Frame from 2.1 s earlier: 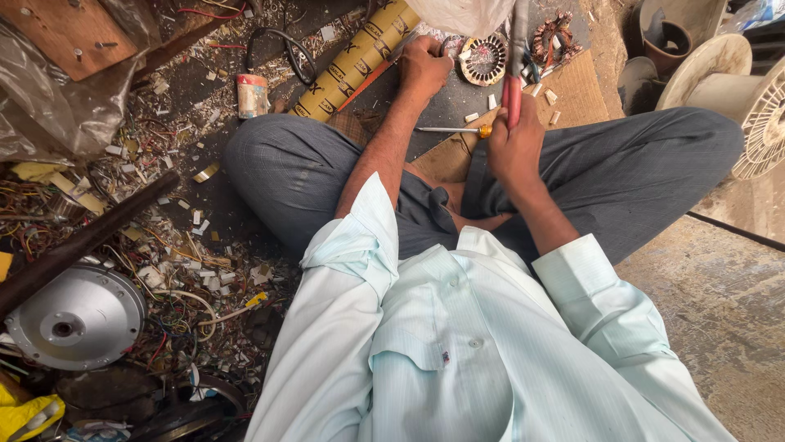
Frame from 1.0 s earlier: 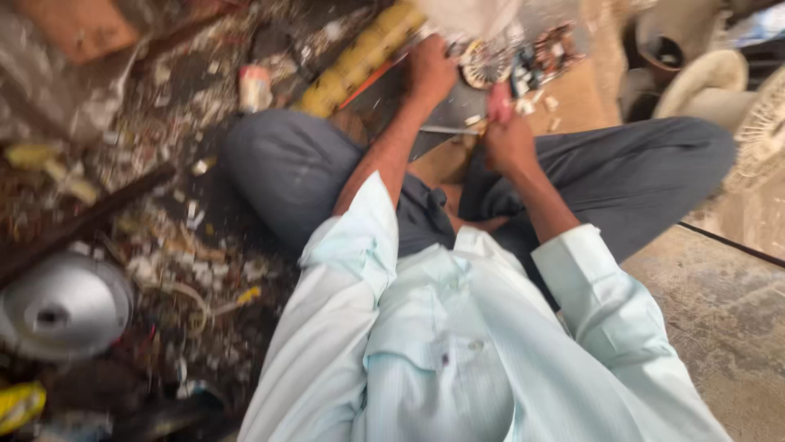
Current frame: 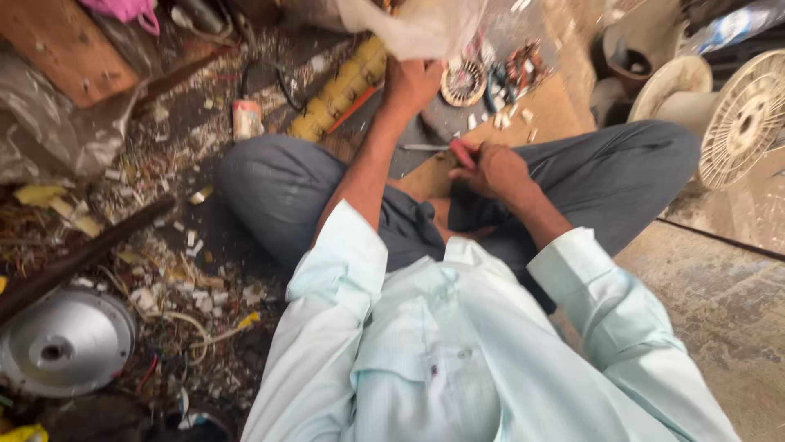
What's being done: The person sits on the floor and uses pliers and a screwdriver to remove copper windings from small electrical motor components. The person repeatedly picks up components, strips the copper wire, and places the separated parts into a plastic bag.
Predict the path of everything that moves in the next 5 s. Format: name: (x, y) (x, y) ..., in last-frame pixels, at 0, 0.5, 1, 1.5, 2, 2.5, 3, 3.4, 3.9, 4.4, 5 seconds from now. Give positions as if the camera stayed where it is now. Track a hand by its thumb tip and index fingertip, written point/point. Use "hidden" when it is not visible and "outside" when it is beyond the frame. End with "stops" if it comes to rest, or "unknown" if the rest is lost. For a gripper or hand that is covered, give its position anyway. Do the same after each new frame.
red-handled pliers: (454, 145) (457, 126) stops
small dark wire coil: (440, 70) (462, 70) (466, 70) (472, 84) (476, 85) (481, 83) (482, 69) (481, 72) (474, 69) (475, 67) (475, 62)
left hand: (442, 60)/(437, 43) (470, 83)/(464, 73) (470, 83)/(463, 77) (471, 83)/(471, 73) (474, 91)/(476, 83) (480, 86)/(474, 82) (477, 78)/(472, 67) (474, 76)/(471, 69) (475, 65)/(472, 68) (480, 58)/(481, 65) (483, 66)/(483, 72)
right hand: (454, 175)/(481, 152) (484, 96)/(500, 75) (483, 93)/(486, 82) (473, 106)/(476, 90) (477, 102)/(477, 96) (504, 85)/(503, 85) (488, 96)/(504, 68) (486, 90)/(494, 78) (491, 86)/(499, 83) (504, 80)/(510, 82) (573, 68)/(578, 66)

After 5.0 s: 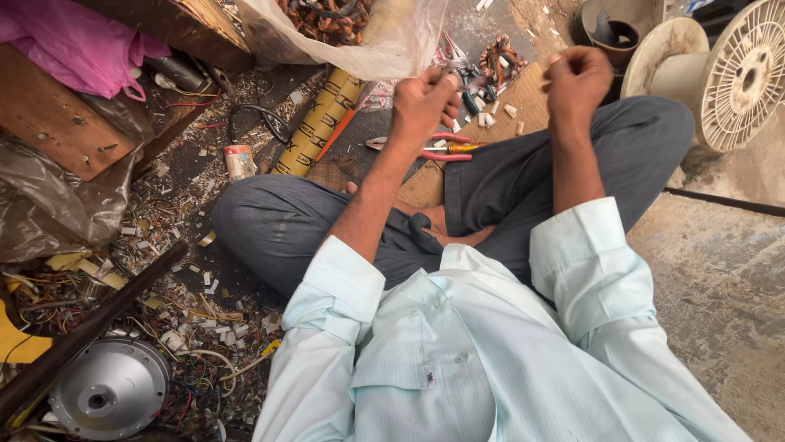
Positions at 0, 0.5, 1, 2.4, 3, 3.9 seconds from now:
small dark wire coil: (446, 77) (332, 6) hidden hidden hidden hidden
copper winding ring: (500, 63) (500, 63) (501, 51) (471, 66) (475, 54) (462, 50)
left hand: (454, 79)/(457, 84) (347, 9)/outside (413, 115)/(412, 114) (466, 89)/(458, 54) (464, 77)/(456, 43) (458, 70)/(448, 50)
right hand: (553, 58)/(558, 56) (478, 104)/(476, 98) (487, 80)/(507, 58) (484, 74)/(481, 69) (479, 78)/(483, 69) (473, 72)/(476, 65)

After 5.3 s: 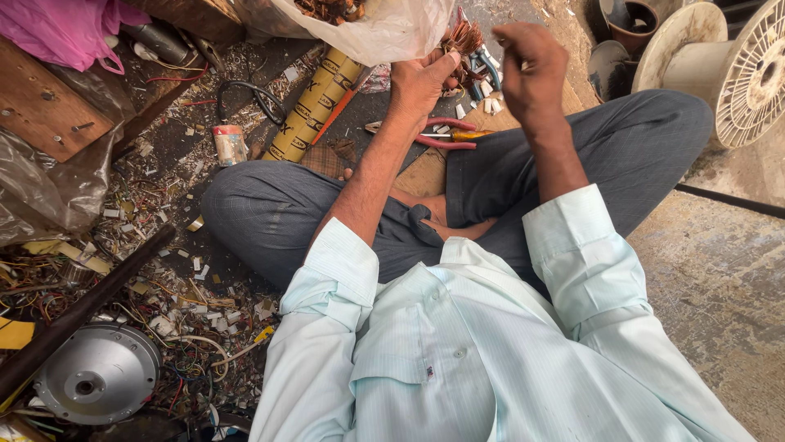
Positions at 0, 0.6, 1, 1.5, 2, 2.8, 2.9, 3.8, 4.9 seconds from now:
copper winding ring: (460, 49) (478, 47) (483, 47) (472, 43) (482, 49) (479, 46) (485, 48) (467, 51) (470, 53)
left hand: (457, 57)/(448, 36) (464, 63)/(465, 31) (469, 64)/(470, 32) (456, 56)/(453, 27) (467, 65)/(462, 34) (465, 63)/(459, 27) (468, 67)/(465, 30) (438, 64)/(455, 27) (468, 63)/(456, 34)
right hand: (511, 42)/(496, 32) (486, 80)/(486, 62) (474, 77)/(477, 56) (477, 73)/(479, 62) (502, 54)/(499, 56) (477, 72)/(484, 61) (479, 64)/(486, 63) (501, 59)/(502, 35) (501, 47)/(508, 32)

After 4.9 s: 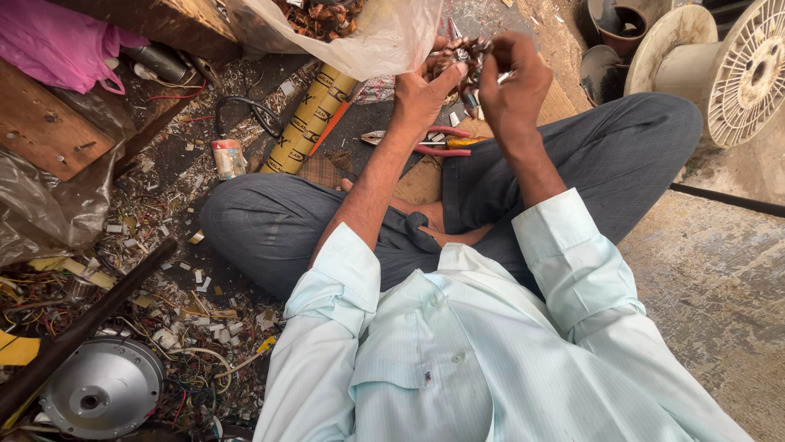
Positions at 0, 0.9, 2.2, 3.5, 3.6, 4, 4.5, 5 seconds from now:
red-handled pliers: (428, 141) (428, 141) (428, 141) (428, 141) (428, 141) (414, 140) (451, 131) (469, 86)
copper winding ring: (459, 61) (454, 66) (488, 62) (443, 68) (436, 69) (432, 72) (413, 71) (418, 82)
left hand: (458, 71)/(445, 43) (455, 79)/(446, 45) (465, 86)/(466, 55) (431, 72)/(425, 67) (427, 67)/(423, 63) (419, 65)/(408, 54) (400, 62)/(395, 62) (407, 71)/(402, 65)
right hand: (489, 54)/(495, 39) (475, 68)/(482, 55) (500, 48)/(504, 38) (459, 72)/(461, 49) (468, 68)/(477, 53) (419, 150)/(424, 138) (465, 177)/(452, 158) (487, 99)/(494, 81)

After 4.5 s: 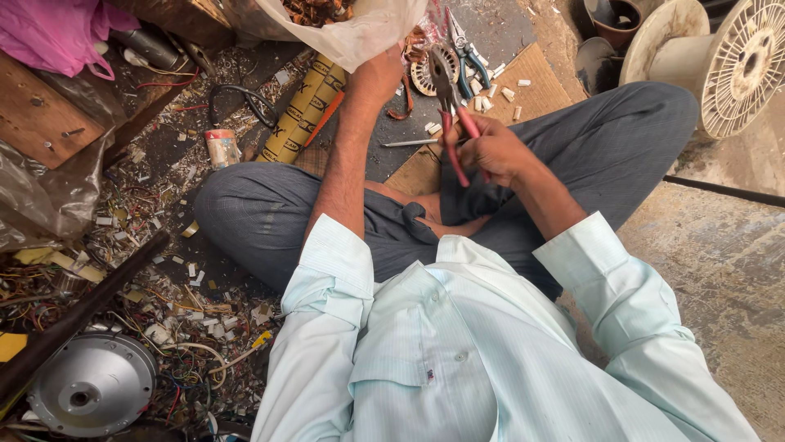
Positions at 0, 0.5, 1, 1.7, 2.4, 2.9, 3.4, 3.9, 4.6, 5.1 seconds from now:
red-handled pliers: (454, 110) (474, 65) (469, 68) (485, 72) (474, 114) (479, 90) (480, 83) (480, 80) (481, 84) (481, 110)
copper winding ring: (413, 52) (419, 64) (420, 60) (431, 43) (428, 51) (421, 53) (426, 45) (429, 51) (434, 46) (440, 52)
left hand: (400, 42)/(395, 42) (407, 51)/(402, 45) (415, 51)/(416, 40) (441, 50)/(425, 50) (421, 61)/(415, 53) (417, 72)/(408, 61) (415, 68)/(413, 72) (417, 75)/(421, 71) (421, 76)/(433, 65) (424, 80)/(431, 70)
right hand: (465, 161)/(452, 141) (489, 80)/(497, 63) (482, 85)/(496, 74) (488, 104)/(503, 110) (488, 144)/(483, 133) (496, 131)/(486, 107) (503, 118)/(500, 103) (509, 121)/(505, 104) (485, 112)/(509, 111) (477, 137)/(490, 149)

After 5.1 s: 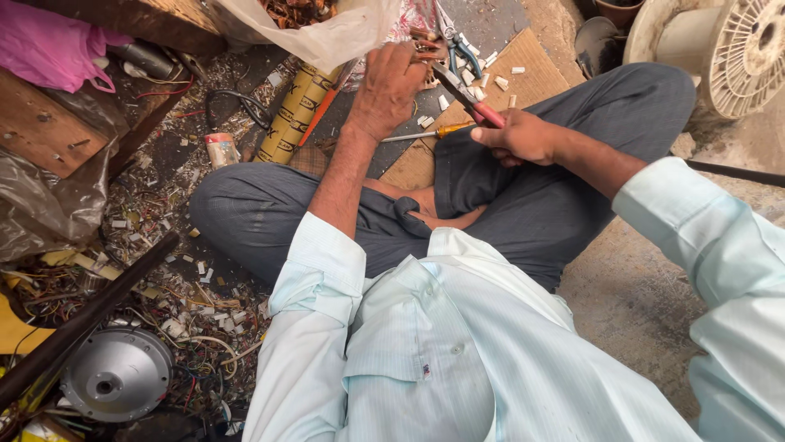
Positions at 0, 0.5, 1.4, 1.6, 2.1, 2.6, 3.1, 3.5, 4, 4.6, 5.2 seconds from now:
red-handled pliers: (473, 106) (457, 71) (478, 53) (468, 62) (470, 66) (423, 135) stops
copper winding ring: (428, 52) (387, 23) (412, 61) (410, 60) (398, 67) (425, 67) (432, 53) (366, 7) (399, 72) (411, 86) (437, 67)
loose copper wire strand: hidden hidden hidden hidden hidden hidden hidden outside (454, 22) hidden hidden
left hand: (414, 80)/(420, 70) (407, 51)/(402, 53) (418, 94)/(407, 78) (417, 92)/(405, 77) (404, 88)/(394, 77) (420, 105)/(420, 88) (435, 88)/(424, 74) (389, 38)/(382, 39) (395, 94)/(395, 96) (400, 95)/(399, 88) (414, 86)/(428, 79)
right hand: (473, 132)/(488, 144) (468, 100)/(463, 108) (505, 72)/(518, 57) (495, 79)/(509, 65) (501, 96)/(503, 82) (433, 76)/(425, 45) (447, 29)/(457, 25) outside/(513, 12) (466, 9)/(465, 24) outside (464, 55)/(463, 50)

